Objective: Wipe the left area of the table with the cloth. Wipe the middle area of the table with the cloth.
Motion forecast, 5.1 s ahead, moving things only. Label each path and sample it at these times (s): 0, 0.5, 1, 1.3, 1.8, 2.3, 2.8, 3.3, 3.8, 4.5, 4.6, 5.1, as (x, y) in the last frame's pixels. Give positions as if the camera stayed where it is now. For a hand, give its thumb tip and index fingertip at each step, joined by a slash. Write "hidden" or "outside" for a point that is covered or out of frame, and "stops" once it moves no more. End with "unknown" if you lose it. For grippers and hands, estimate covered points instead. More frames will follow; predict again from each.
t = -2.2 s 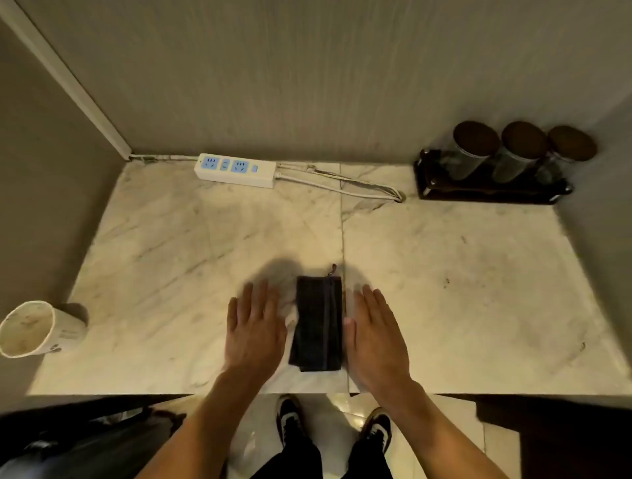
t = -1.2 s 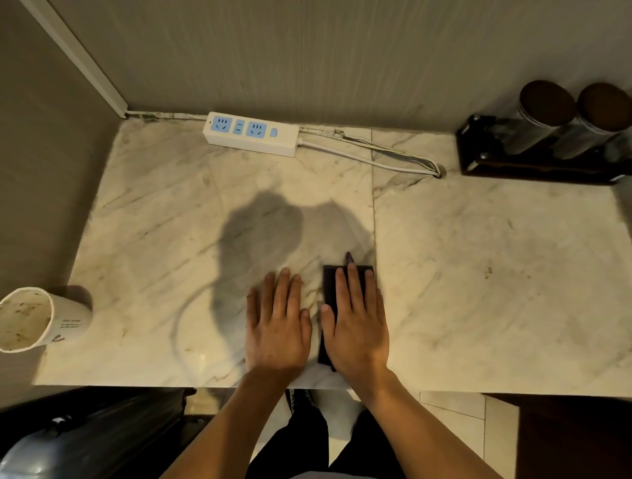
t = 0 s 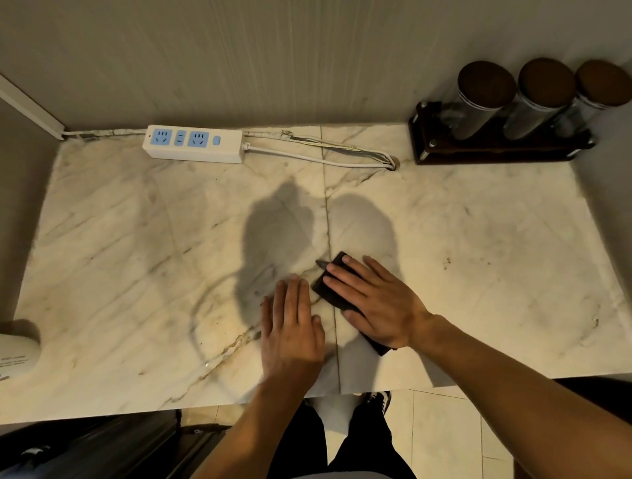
dark folded cloth: (357, 302) (359, 258) (359, 214) (370, 208) (389, 228) (397, 278) (403, 332) (426, 347) (433, 302) (425, 232) (427, 222) (433, 203)
left hand: (313, 317)/(298, 286) (332, 304)/(314, 276) (332, 307)/(315, 276) (333, 306)/(315, 275) (333, 308)/(315, 277) (333, 306)/(313, 275) (339, 306)/(320, 273) (358, 290)/(338, 263) stops
right hand: (345, 308)/(329, 273) (344, 261)/(330, 230) (344, 210)/(345, 180) (359, 197)/(372, 171) (376, 216)/(404, 195) (383, 265)/(411, 242) (383, 316)/(406, 287) (406, 351)/(399, 308) (413, 307)/(401, 269) (407, 232)/(403, 200) (407, 222)/(406, 191) (420, 191)/(435, 166)

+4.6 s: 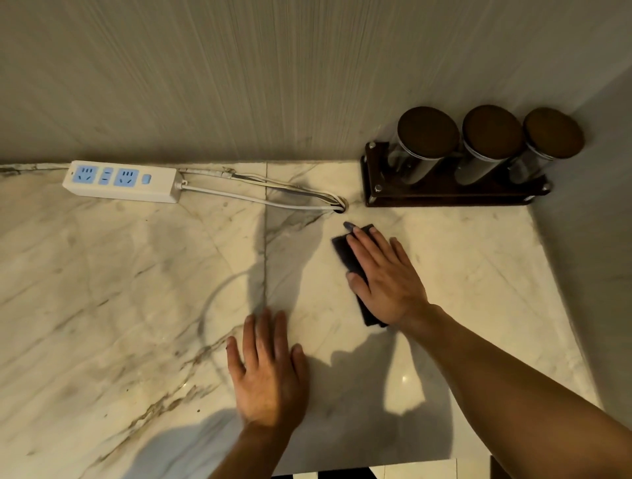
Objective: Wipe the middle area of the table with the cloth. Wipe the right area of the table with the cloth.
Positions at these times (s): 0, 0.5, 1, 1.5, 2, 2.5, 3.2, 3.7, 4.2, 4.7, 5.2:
dark folded cloth: (369, 275) (378, 253) (393, 271) (400, 332) (403, 391) (425, 397) (422, 292) (422, 257) (437, 262) (451, 308) (462, 376)
left hand: (293, 348)/(274, 318) (295, 348)/(275, 316) (295, 348)/(275, 317) (295, 348)/(276, 317) (296, 347)/(276, 314) (355, 356)/(330, 322) (353, 355)/(326, 325) (356, 352)/(327, 324) (354, 354)/(327, 325) (355, 356)/(329, 325) (358, 355)/(332, 318)
right hand: (351, 271)/(353, 237) (365, 238)/(383, 210) (383, 255)/(412, 233) (390, 317)/(421, 293) (388, 374)/(412, 341) (406, 395)/(398, 348) (404, 290)/(396, 253) (406, 244)/(412, 212) (427, 247)/(451, 223) (440, 296)/(467, 270) (447, 358)/(473, 326)

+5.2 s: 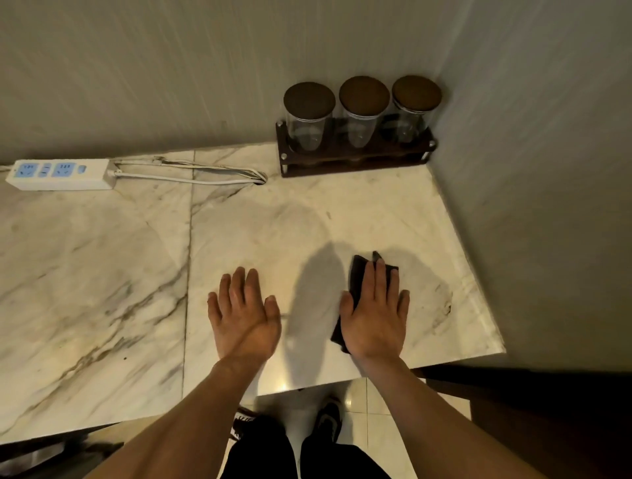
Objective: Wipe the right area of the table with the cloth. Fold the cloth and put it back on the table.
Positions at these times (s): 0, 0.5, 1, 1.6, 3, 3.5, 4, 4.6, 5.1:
dark folded cloth: (365, 306) (384, 329) (383, 281) (374, 212) (403, 206) (412, 224) (423, 260) (447, 317) (449, 398)
left hand: (269, 296)/(249, 270) (303, 290)/(284, 266) (307, 294)/(284, 273) (307, 294)/(284, 273) (307, 293)/(283, 273) (305, 295)/(283, 273) (306, 295)/(284, 272) (305, 290)/(284, 267) (303, 305)/(292, 284)
right hand: (350, 291)/(373, 263) (367, 331)/(362, 291) (370, 285)/(357, 250) (359, 208)/(359, 179) (397, 189)/(416, 174) (399, 209)/(429, 194) (413, 243)/(441, 226) (442, 308)/(468, 288) (468, 391)/(479, 371)

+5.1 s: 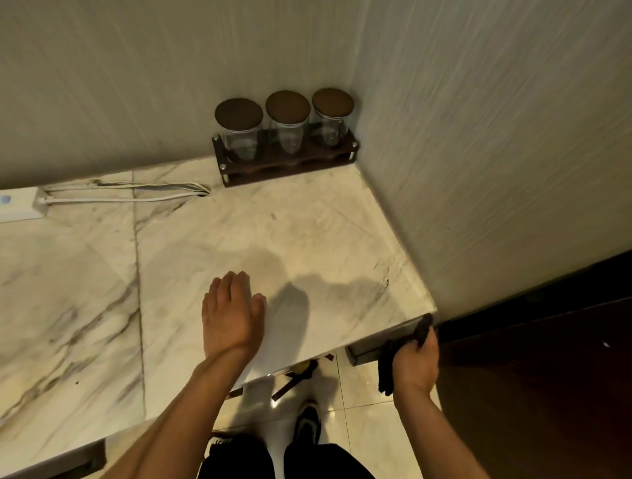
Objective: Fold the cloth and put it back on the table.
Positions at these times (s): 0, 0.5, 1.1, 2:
dark folded cloth: (398, 359) (362, 397) (221, 349) (97, 353)
left hand: (257, 297)/(244, 281) (319, 329)/(329, 345) (178, 347)/(185, 334) (67, 395)/(62, 398)
right hand: (411, 348)/(419, 330) (370, 349)/(341, 357) (256, 338)/(245, 331) (114, 305)/(108, 297)

